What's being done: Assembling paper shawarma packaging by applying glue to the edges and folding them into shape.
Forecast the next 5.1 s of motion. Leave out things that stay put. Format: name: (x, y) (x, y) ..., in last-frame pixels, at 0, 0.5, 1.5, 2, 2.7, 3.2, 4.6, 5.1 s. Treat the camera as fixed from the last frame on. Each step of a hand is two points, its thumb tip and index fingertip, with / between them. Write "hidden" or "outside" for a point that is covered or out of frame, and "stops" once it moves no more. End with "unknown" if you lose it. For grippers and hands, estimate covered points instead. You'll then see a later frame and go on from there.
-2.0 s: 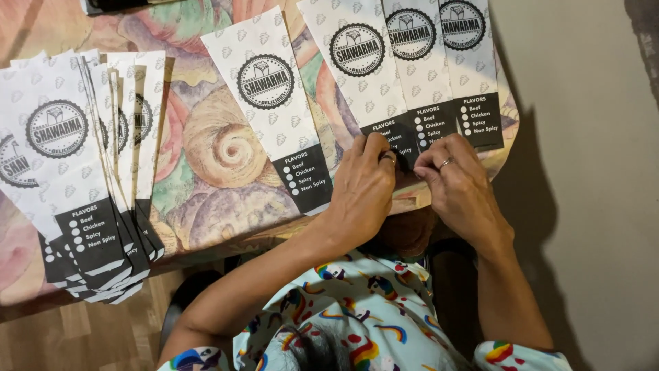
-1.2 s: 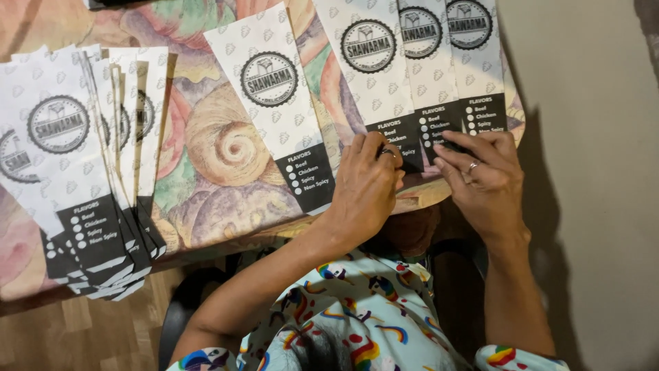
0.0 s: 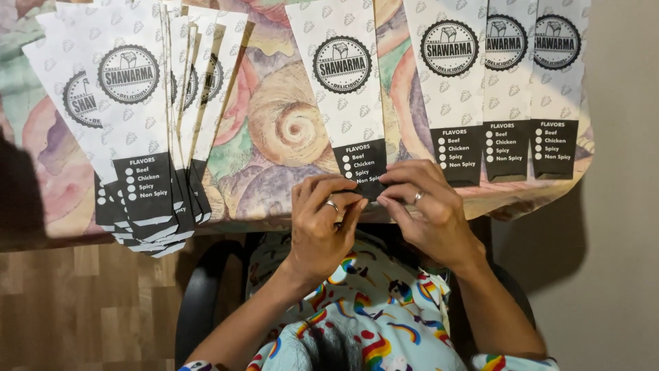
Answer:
white and black shawarma paper sleeve: (347, 97) (347, 96) (396, 92) (402, 91) stops
white and black shawarma paper sleeve: (134, 109) (134, 109) (134, 109) (134, 109) (134, 111) (215, 107) (347, 82) (345, 89)
stack of shawarma paper sleeves: (144, 122) (144, 122) (144, 122) (144, 122) (144, 122) (178, 137) (166, 135) (166, 135)
left hand: (364, 197)/(359, 202) (353, 199)/(367, 199) (389, 202)/(383, 198) (193, 155)/(145, 144) (109, 167)/(88, 158) (198, 168)/(174, 153) (227, 174)/(206, 168) (346, 198)/(350, 195)
right hand: (377, 194)/(381, 197) (399, 190)/(392, 180) (410, 170)/(412, 163) (423, 165)/(424, 161) (411, 165)/(418, 153) (280, 173)/(280, 166) (368, 145)/(380, 126) (383, 149)/(387, 151)

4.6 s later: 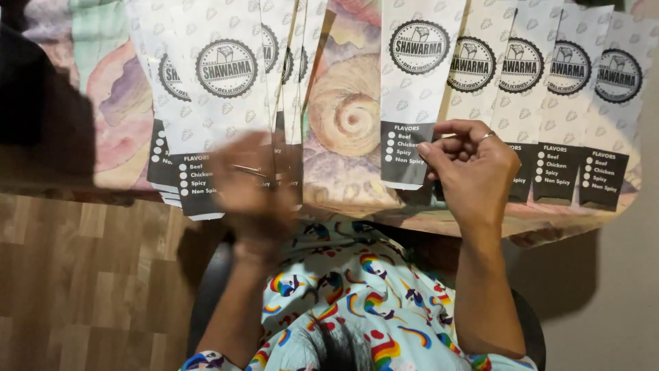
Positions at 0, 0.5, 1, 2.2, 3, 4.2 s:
left hand: (284, 151)/(269, 141) (401, 192)/(403, 190) (408, 193)/(404, 195) (396, 190)/(409, 179) (404, 192)/(407, 177) (212, 143)/(208, 144)
right hand: (423, 145)/(439, 128) (438, 151)/(443, 153) (425, 195)/(423, 196) (477, 183)/(477, 180) (445, 186)/(449, 182) (371, 185)/(375, 184)

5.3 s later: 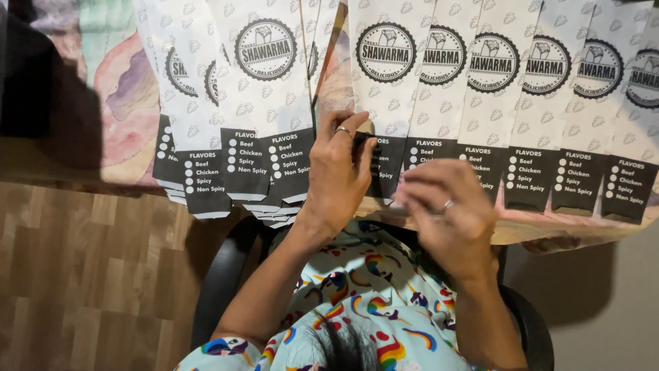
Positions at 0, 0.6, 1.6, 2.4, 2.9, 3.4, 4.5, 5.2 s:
white and black shawarma paper sleeve: (382, 87) (385, 86) (386, 85) (386, 85) (385, 85) (385, 85) (335, 76) (337, 76)
stack of shawarma paper sleeves: (245, 103) (245, 103) (245, 103) (245, 103) (239, 102) (231, 101) stops
left hand: (370, 137)/(364, 114) (378, 135)/(369, 113) (368, 190)/(367, 195) (365, 188)/(366, 188) (294, 143)/(246, 128) (291, 134)/(272, 125) (326, 187)/(324, 187) (323, 180)/(320, 182)
right hand: (396, 186)/(402, 185) (380, 200)/(381, 197) (388, 194)/(390, 196) (383, 187)/(389, 188) (391, 188)/(389, 188) (391, 189)/(386, 186) (342, 187)/(343, 189) (340, 180)/(345, 185)

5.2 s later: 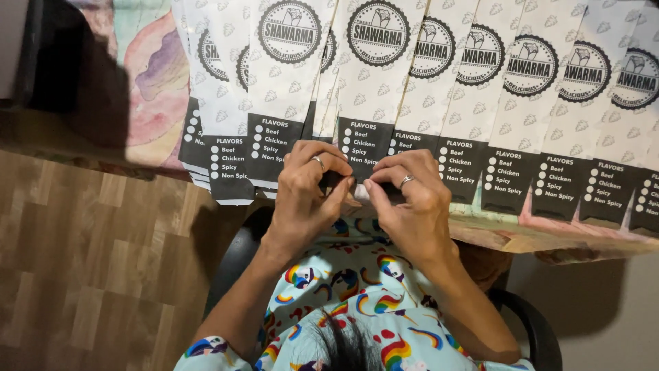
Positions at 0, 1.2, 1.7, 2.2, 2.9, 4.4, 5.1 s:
left hand: (350, 175)/(348, 177) (459, 171)/(478, 173) (658, 222)/(639, 218) (629, 213)/(623, 220) (594, 220)/(638, 217) (605, 228)/(629, 223) (590, 210)/(626, 219)

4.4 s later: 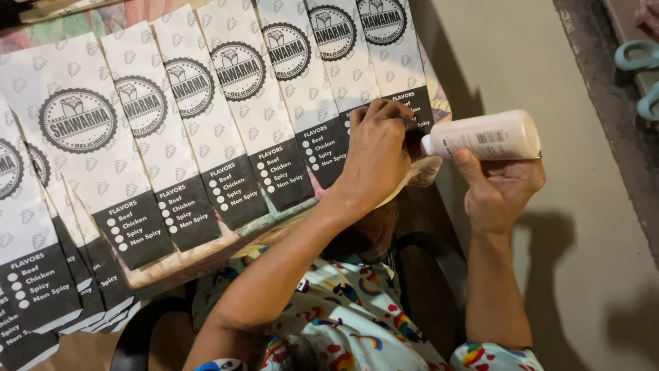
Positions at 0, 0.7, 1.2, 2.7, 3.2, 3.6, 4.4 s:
white glue bottle with red tip: (482, 138) (508, 132) (474, 137) (447, 149) (457, 148) (471, 144) (400, 163)
left hand: (395, 152)/(408, 137) (376, 144)/(405, 135) (361, 160)/(358, 162) (349, 165)/(365, 151) (343, 158)/(362, 152) (344, 158)/(366, 145) (330, 195)/(327, 170)
right hand: (458, 148)/(487, 136) (485, 136)/(509, 134) (452, 148)/(481, 130) (426, 161)/(451, 146) (438, 157)/(466, 143) (452, 150)/(474, 150) (381, 183)/(412, 153)

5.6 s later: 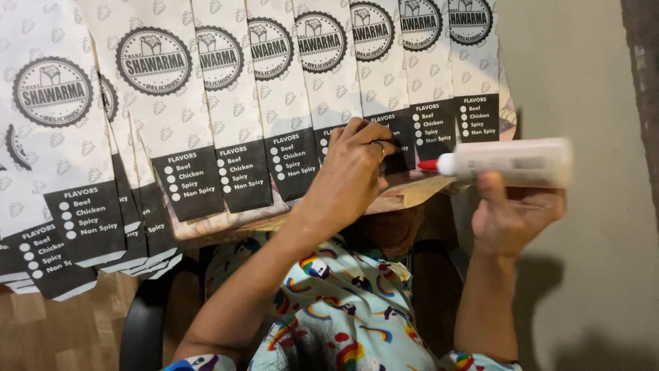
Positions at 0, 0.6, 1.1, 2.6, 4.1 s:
white glue bottle with red tip: (505, 164) (431, 170) (436, 169) (354, 178) (359, 173)
left hand: (379, 179)/(391, 149) (344, 195)/(344, 164) (350, 194)/(344, 165) (295, 210)/(294, 179) (247, 205)/(241, 192)
right hand: (486, 170)/(522, 154) (412, 185)/(444, 164) (416, 182)/(448, 161) (339, 196)/(366, 169) (346, 190)/(373, 161)

